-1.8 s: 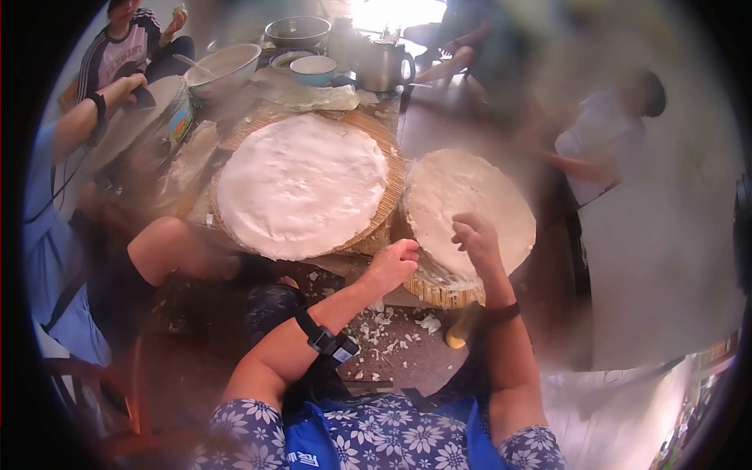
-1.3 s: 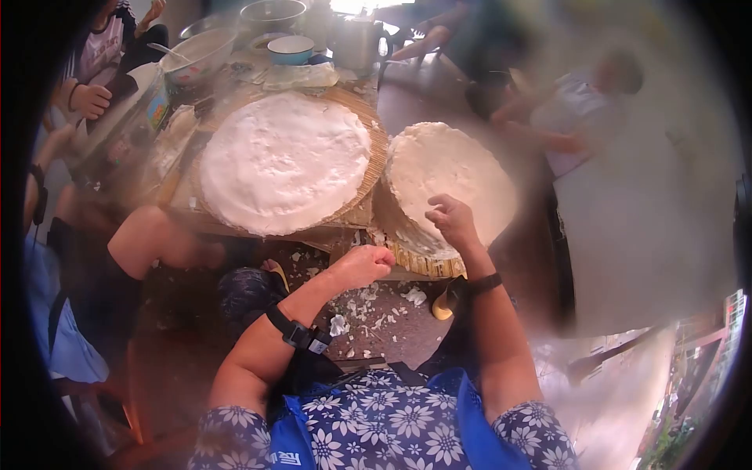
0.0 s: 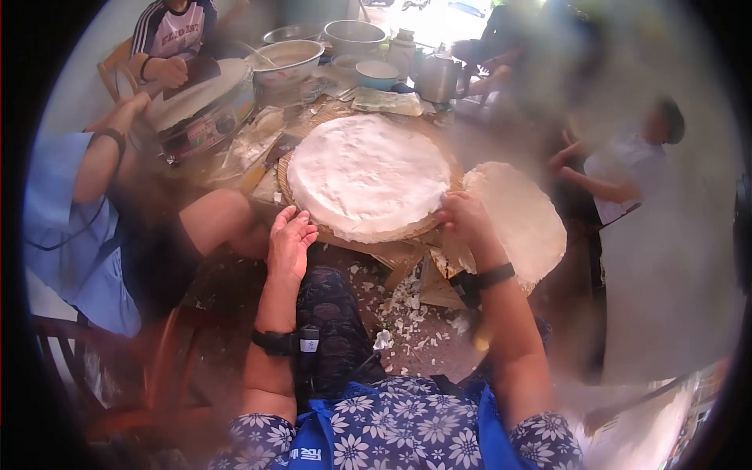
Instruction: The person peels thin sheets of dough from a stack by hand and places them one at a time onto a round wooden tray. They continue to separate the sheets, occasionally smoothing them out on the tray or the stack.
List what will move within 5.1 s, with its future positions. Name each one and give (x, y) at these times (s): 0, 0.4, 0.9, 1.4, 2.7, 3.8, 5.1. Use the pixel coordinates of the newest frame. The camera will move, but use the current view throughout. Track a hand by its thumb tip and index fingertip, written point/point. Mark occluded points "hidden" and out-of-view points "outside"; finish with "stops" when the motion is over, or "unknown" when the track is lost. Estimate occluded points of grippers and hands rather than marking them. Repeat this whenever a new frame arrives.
thin round white dough sheet: (369, 175) (370, 171) (386, 180) (443, 183) (515, 219) (514, 220) (520, 223)
left hand: (302, 217)/(295, 207) (297, 211)/(291, 203) (312, 204)/(304, 198) (417, 251)/(416, 252) (480, 239)/(478, 242) (478, 240)/(472, 241) (465, 235)/(462, 235)
right hand: (445, 195)/(444, 197) (430, 175)/(431, 174) (453, 203)/(453, 196) (519, 178)/(515, 164) (562, 239)/(567, 232) (559, 238)/(563, 237) (559, 264)/(556, 267)

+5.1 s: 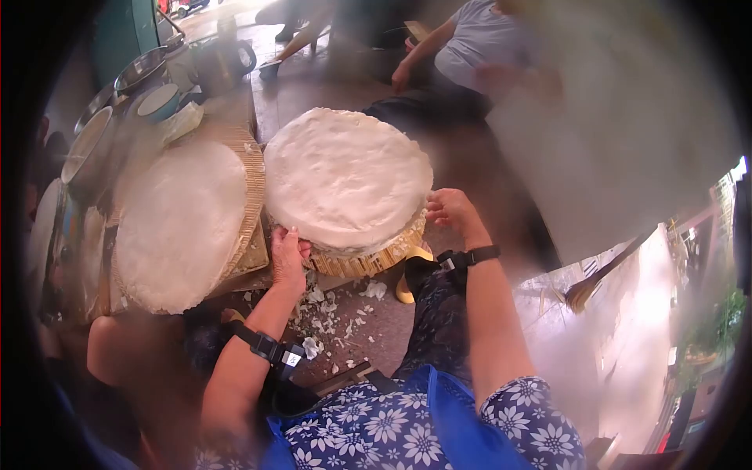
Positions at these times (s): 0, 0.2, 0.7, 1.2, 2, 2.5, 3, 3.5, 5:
thin round white dough sheet: (348, 177) (356, 176) (365, 171) (351, 174) (323, 185) (323, 185) (323, 185) (323, 185) hidden
thin round cream dough sheet: (180, 223) (180, 223) (180, 223) (180, 223) (180, 223) (180, 223) (177, 229) (166, 230) (356, 169)
left hand: (293, 227)/(294, 225) (303, 225)/(306, 227) (325, 227)/(328, 233) (324, 232)/(324, 238) (334, 256)/(335, 260) (119, 281)/(117, 270) (137, 319)/(132, 310) (136, 322)/(135, 313) (311, 214)/(302, 204)
right hand: (432, 194)/(430, 198) (421, 196)/(421, 203) (428, 186)/(428, 192) (425, 182)/(429, 177) (358, 185)/(358, 174) (246, 201)/(246, 201) (227, 207)/(229, 200) (194, 182)/(195, 181) (427, 185)/(426, 178)

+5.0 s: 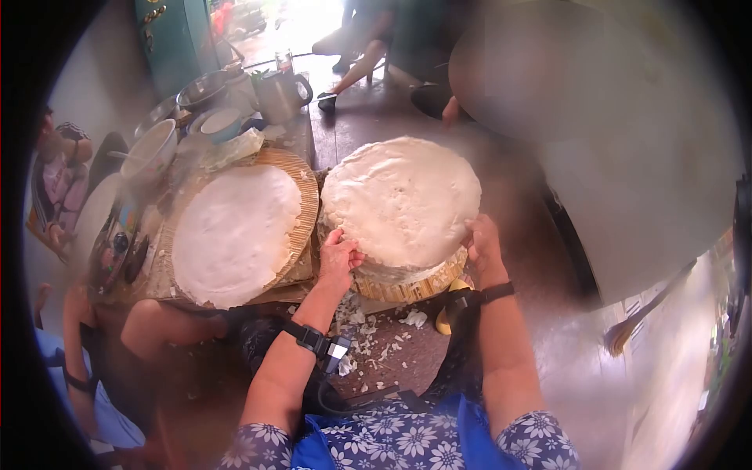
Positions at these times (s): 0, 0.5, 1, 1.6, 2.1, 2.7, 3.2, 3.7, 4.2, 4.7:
left hand: (356, 240)/(349, 230) (355, 240)/(354, 235) (355, 242)/(353, 243) (345, 264)/(346, 258) (350, 250)/(332, 230) (347, 257)/(330, 233) (296, 254)/(294, 234) (185, 307)/(178, 299) stops
right hand: (466, 220)/(466, 214) (464, 218)/(464, 216) (467, 223)/(473, 214) (468, 223)/(472, 212) (466, 223)/(471, 212) (469, 226)/(476, 214) (388, 232)/(389, 224) (280, 297)/(279, 291) (268, 290)/(267, 284) (254, 278)/(254, 264)

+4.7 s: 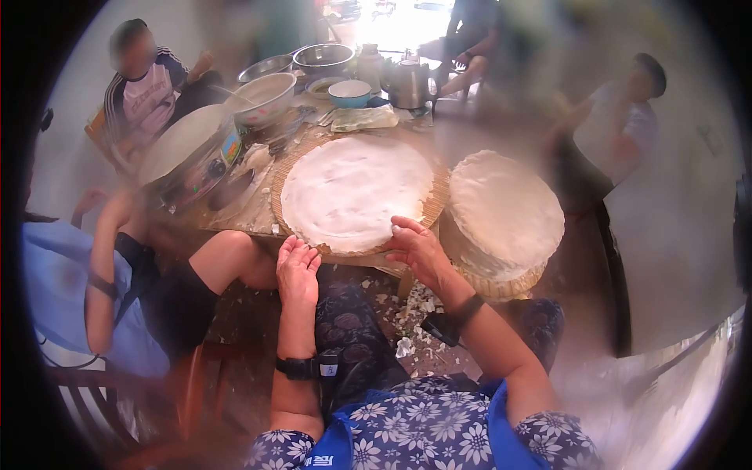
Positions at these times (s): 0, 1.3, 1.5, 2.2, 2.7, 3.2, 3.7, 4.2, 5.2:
thin round white dough sheet: (357, 194) (505, 195) (503, 210) stops
left hand: (301, 245)/(294, 236) (486, 221)/(481, 208) (475, 228)/(474, 224) (469, 227)/(470, 231) stops
right hand: (398, 231)/(391, 221) (566, 229)/(567, 223) (556, 239)/(558, 233) (559, 234)/(560, 227) (569, 234)/(571, 231) (564, 242)/(565, 240) (572, 232)/(570, 231) (565, 227)/(563, 227) (576, 229)/(573, 231)

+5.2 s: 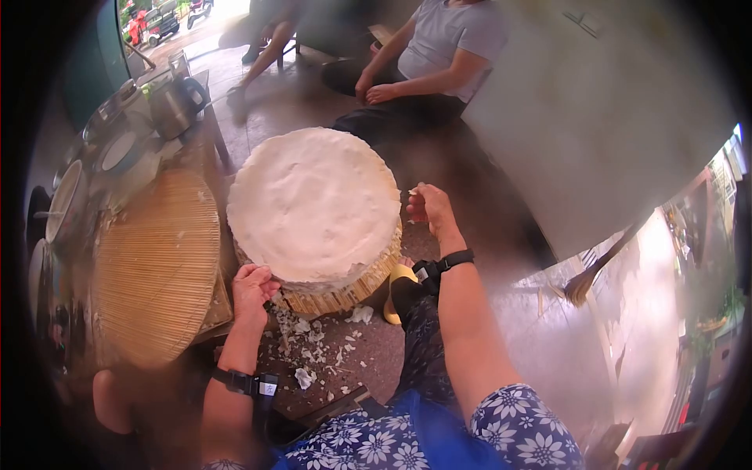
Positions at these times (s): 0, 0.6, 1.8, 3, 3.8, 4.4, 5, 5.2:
left hand: (266, 267)/(263, 268) (265, 266)/(262, 268) (265, 267)/(261, 267) (266, 267)/(263, 268) (267, 265)/(264, 267) (263, 259)/(263, 257) (267, 258)/(263, 248) (270, 256)/(262, 242)
right hand: (418, 188)/(415, 192) (402, 193)/(402, 195) (408, 219)/(410, 222) (349, 310)/(338, 306) (316, 314)/(312, 312) (404, 219)/(411, 209) (393, 202)/(388, 199) (386, 209)/(386, 195)

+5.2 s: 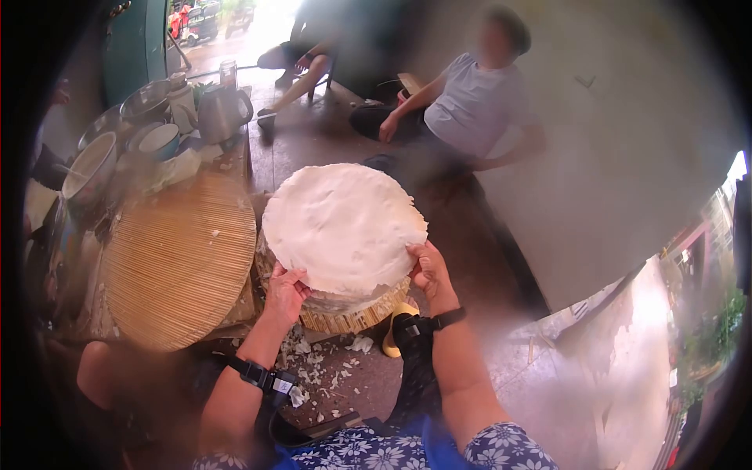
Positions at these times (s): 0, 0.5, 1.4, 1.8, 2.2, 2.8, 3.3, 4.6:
thin round white dough sheet: (344, 228) (342, 228) (323, 206) (207, 234) (166, 284) (158, 283) (161, 279) hidden
left hand: (303, 268)/(295, 255) (304, 264)/(290, 240) (279, 267)/(263, 232) (161, 302)/(145, 266) (127, 311)/(115, 293) (118, 308)/(106, 296) (119, 308)/(109, 295) (294, 299)/(279, 276)
right hand: (408, 244)/(409, 233) (407, 242)/(406, 231) (401, 241)/(399, 219) (306, 261)/(300, 243) (229, 310)/(226, 300) (218, 310)/(217, 309) (245, 293)/(247, 279) (422, 242)/(421, 237)

